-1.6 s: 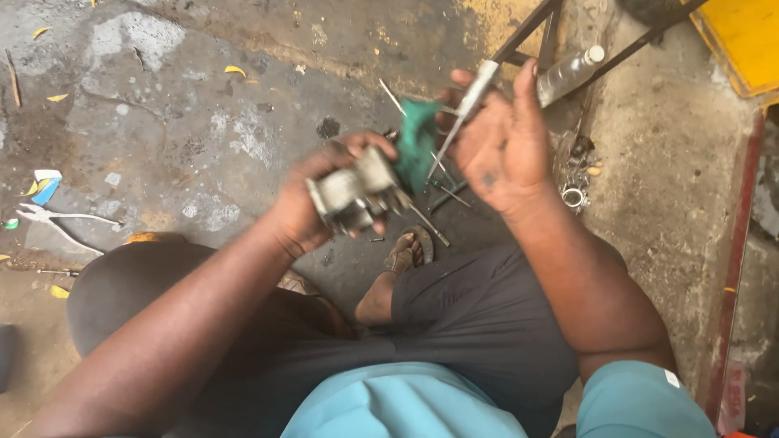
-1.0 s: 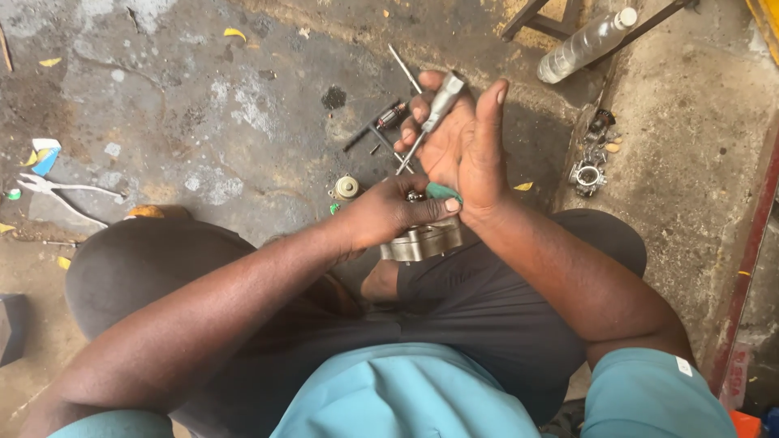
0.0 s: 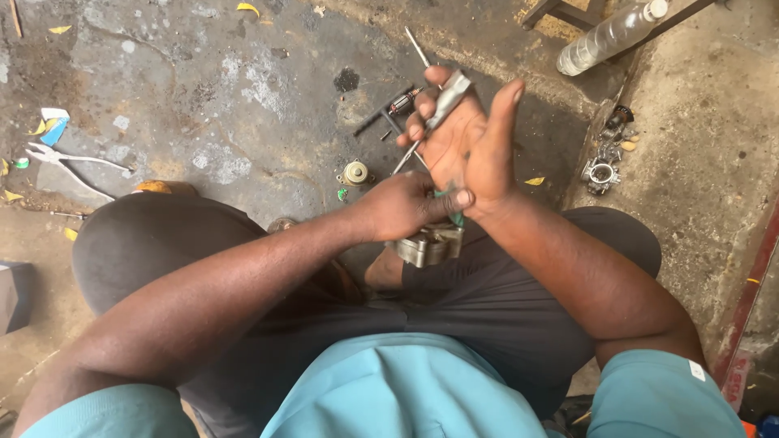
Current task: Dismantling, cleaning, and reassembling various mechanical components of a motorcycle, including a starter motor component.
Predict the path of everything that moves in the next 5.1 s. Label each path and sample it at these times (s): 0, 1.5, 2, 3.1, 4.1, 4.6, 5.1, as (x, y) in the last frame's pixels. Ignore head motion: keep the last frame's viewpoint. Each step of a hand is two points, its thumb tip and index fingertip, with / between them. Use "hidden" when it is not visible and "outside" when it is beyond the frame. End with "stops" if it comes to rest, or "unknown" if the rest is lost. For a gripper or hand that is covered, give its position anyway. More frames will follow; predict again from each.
metal starter motor housing: (430, 241) (349, 87) (379, 60) (386, 110) (381, 148) (368, 131) (352, 100)
green cloth rag: (454, 212) (478, 151) (473, 104) (486, 114) (420, 140) (411, 99) (389, 59)
screwdriver with metal socket handle: (438, 112) (549, 88) (573, 79) (584, 102) (498, 135) (558, 160) (451, 150)
left hand: (470, 203)/(442, 217) (274, 14)/(386, 65) (327, 42)/(395, 63) (322, 32)/(410, 81) (367, 63)/(427, 112) (339, 48)/(413, 96) (337, 48)/(356, 73)
right hand: (527, 89)/(428, 80) (507, 106)/(505, 107) (539, 74)/(536, 78) (589, 70)/(575, 83) (471, 144)/(470, 137) (595, 152)/(564, 142) (447, 162)/(435, 124)

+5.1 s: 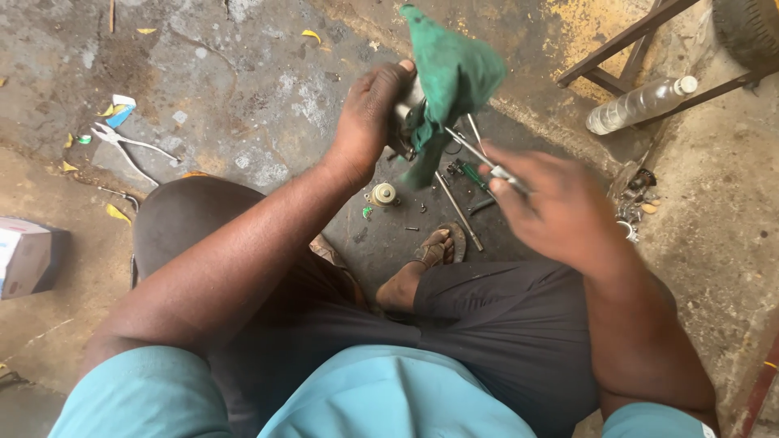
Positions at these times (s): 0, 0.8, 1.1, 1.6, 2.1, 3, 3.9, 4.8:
metal starter motor housing: (408, 116) (402, 111) (406, 113) (404, 101) (431, 98) (424, 87) (409, 103) (419, 116)
green cloth rag: (448, 83) (435, 111) (436, 111) (442, 105) (451, 106) (461, 98) (442, 121) (447, 131)
screwdriver with metal socket handle: (497, 170) (452, 168) (456, 161) (458, 173) (462, 153) (475, 165) (455, 154) (455, 165)
left hand: (404, 67)/(414, 92) (383, 92)/(394, 94) (386, 94)/(398, 90) (383, 82)/(398, 80) (403, 77)/(409, 79) (387, 67)/(414, 71) (390, 78)/(418, 96) (411, 108)/(411, 97)
right hand: (491, 181)/(485, 145) (453, 170)/(440, 154) (450, 167)/(440, 160) (457, 163)/(430, 157) (470, 160)/(459, 135) (476, 146)/(456, 124) (455, 162)/(435, 138) (463, 174)/(446, 154)

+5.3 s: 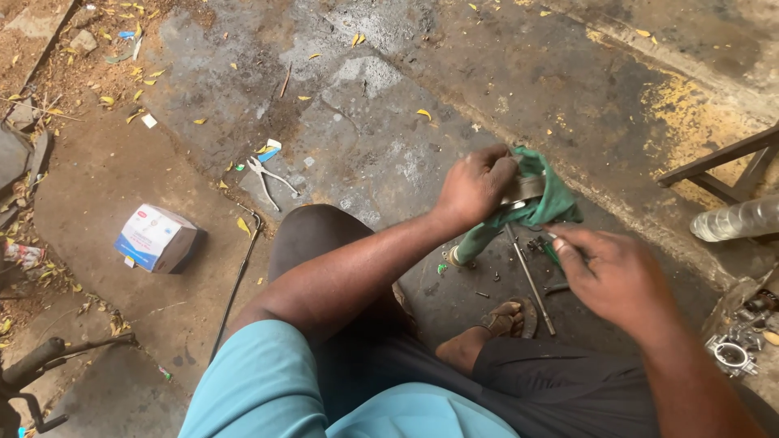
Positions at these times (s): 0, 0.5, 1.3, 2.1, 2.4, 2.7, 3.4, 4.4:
metal starter motor housing: (523, 187) (524, 177) (520, 184) (523, 178) (527, 170) (520, 181) (519, 185) (528, 181)
green cloth rag: (544, 198) (545, 188) (530, 200) (524, 198) (509, 209) (511, 208) (505, 214) (500, 222)
screwdriver with metal socket handle: (556, 240) (562, 213) (534, 230) (537, 220) (534, 222) (533, 243) (534, 247) (525, 253)
left hand: (508, 158)/(512, 167) (504, 151)/(504, 160) (508, 161)/(499, 164) (512, 159)/(499, 158) (520, 156)/(499, 155) (513, 161)/(497, 158) (506, 167)/(493, 164) (525, 168)/(502, 161)
right hand: (560, 245)/(555, 227) (557, 237)/(550, 214) (538, 234)/(527, 221) (533, 228)/(524, 217) (538, 232)/(531, 205) (529, 228)/(521, 215) (530, 232)/(516, 221) (536, 231)/(534, 212)

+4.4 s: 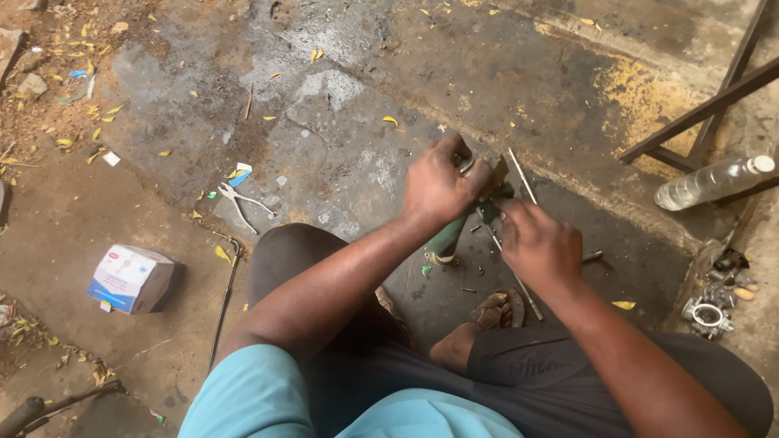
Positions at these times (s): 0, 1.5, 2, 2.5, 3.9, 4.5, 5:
metal starter motor housing: (489, 174) (483, 169) (484, 182) (484, 183) (479, 194) (476, 192) (488, 207)
green cloth rag: (469, 217) (471, 214) (462, 224) (481, 211) (552, 162) (516, 165) (530, 200)
screwdriver with metal socket handle: (498, 243) hidden (495, 222) (507, 244) (574, 192) (546, 224) (569, 224)
left hand: (485, 162)/(463, 158) (477, 157)/(455, 162) (474, 164)/(458, 168) (471, 165)/(460, 163) (464, 154)/(503, 186) (463, 156)/(500, 185) (475, 168)/(511, 201)
right hand: (506, 221)/(501, 203) (504, 230)/(494, 206) (495, 226)/(484, 218) (498, 227)/(486, 216) (568, 200)/(566, 177) (544, 229)/(540, 214) (539, 221)/(544, 209)

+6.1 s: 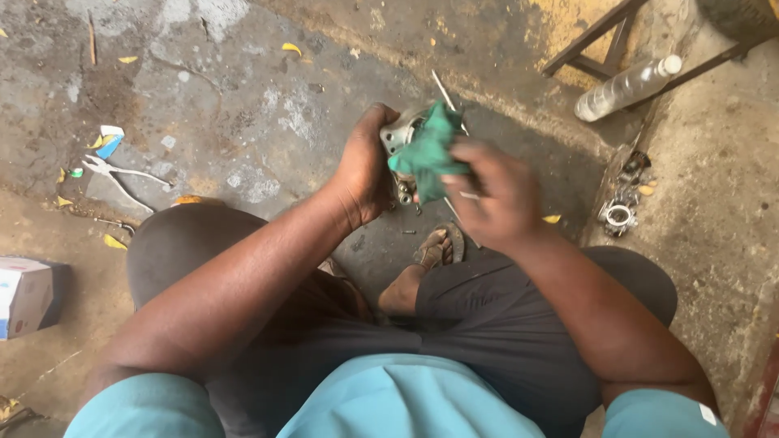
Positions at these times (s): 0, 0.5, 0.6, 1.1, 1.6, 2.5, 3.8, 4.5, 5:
metal starter motor housing: (405, 146) (377, 101) (370, 96) (370, 127) (366, 198) (343, 200) stops
green cloth rag: (428, 152) (518, 121) (508, 117) (481, 107) (500, 112) hidden (453, 227) (467, 174) (501, 137)
screwdriver with metal socket handle: (469, 192) (480, 130) (481, 123) (486, 99) (450, 130) hidden (478, 162) (488, 160) (529, 129)
copper-wound motor armature: hidden (437, 119) (437, 119) (437, 119) (437, 119) (471, 116) (444, 195) (446, 187) (448, 179)
left hand: (391, 111)/(430, 135) (340, 45)/(394, 82) (334, 32)/(384, 65) (377, 106)/(359, 115) (384, 176)/(370, 193) (478, 132)/(466, 123) (440, 205)/(439, 178) (449, 207)/(451, 173) (462, 199)/(446, 187)
right hand: (453, 170)/(463, 154) (585, 81)/(576, 72) unknown

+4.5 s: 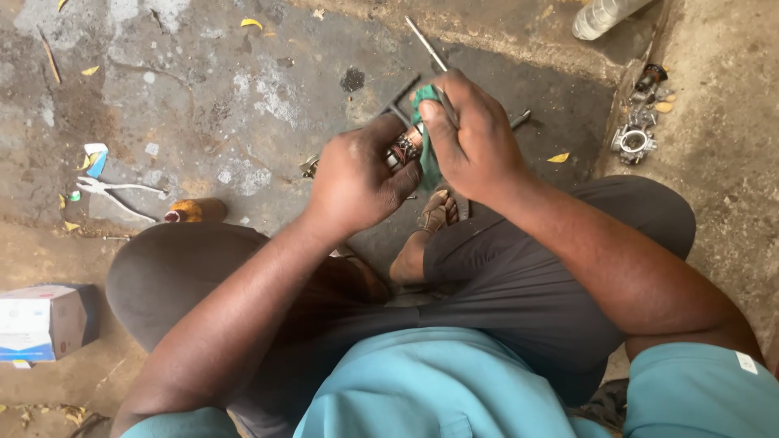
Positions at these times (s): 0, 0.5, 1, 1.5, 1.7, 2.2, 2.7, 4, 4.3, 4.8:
green cloth rag: (426, 128) (458, 77) (453, 136) (422, 162) (429, 158) (437, 177) (420, 158) (420, 158) (429, 158) (417, 215)
screwdriver with metal socket handle: (448, 107) (488, 61) (509, 76) (486, 94) (525, 111) (552, 150) (502, 184) (491, 189) (499, 178) (504, 196)
copper-wound motor armature: (405, 147) (406, 137) (400, 128) (390, 132) (394, 138) (411, 149) (402, 146) (404, 146) (411, 144) (402, 149)
left hand: (414, 168)/(410, 130) (426, 157)/(407, 146) (416, 151)/(399, 141) (423, 156)/(417, 136) (424, 162)/(417, 147) (433, 174)/(415, 156) (425, 165)/(400, 155) (428, 165)/(402, 148) (433, 166)/(406, 149) (434, 174)/(436, 150)
right hand: (425, 109)/(426, 107) (455, 88)/(447, 90) (458, 106)/(459, 103) (478, 79)/(477, 52) (531, 79)/(509, 49) (488, 124)/(456, 124) (439, 156)/(440, 146) (430, 152)/(439, 150) (441, 138)/(448, 135) (442, 159)/(447, 154)

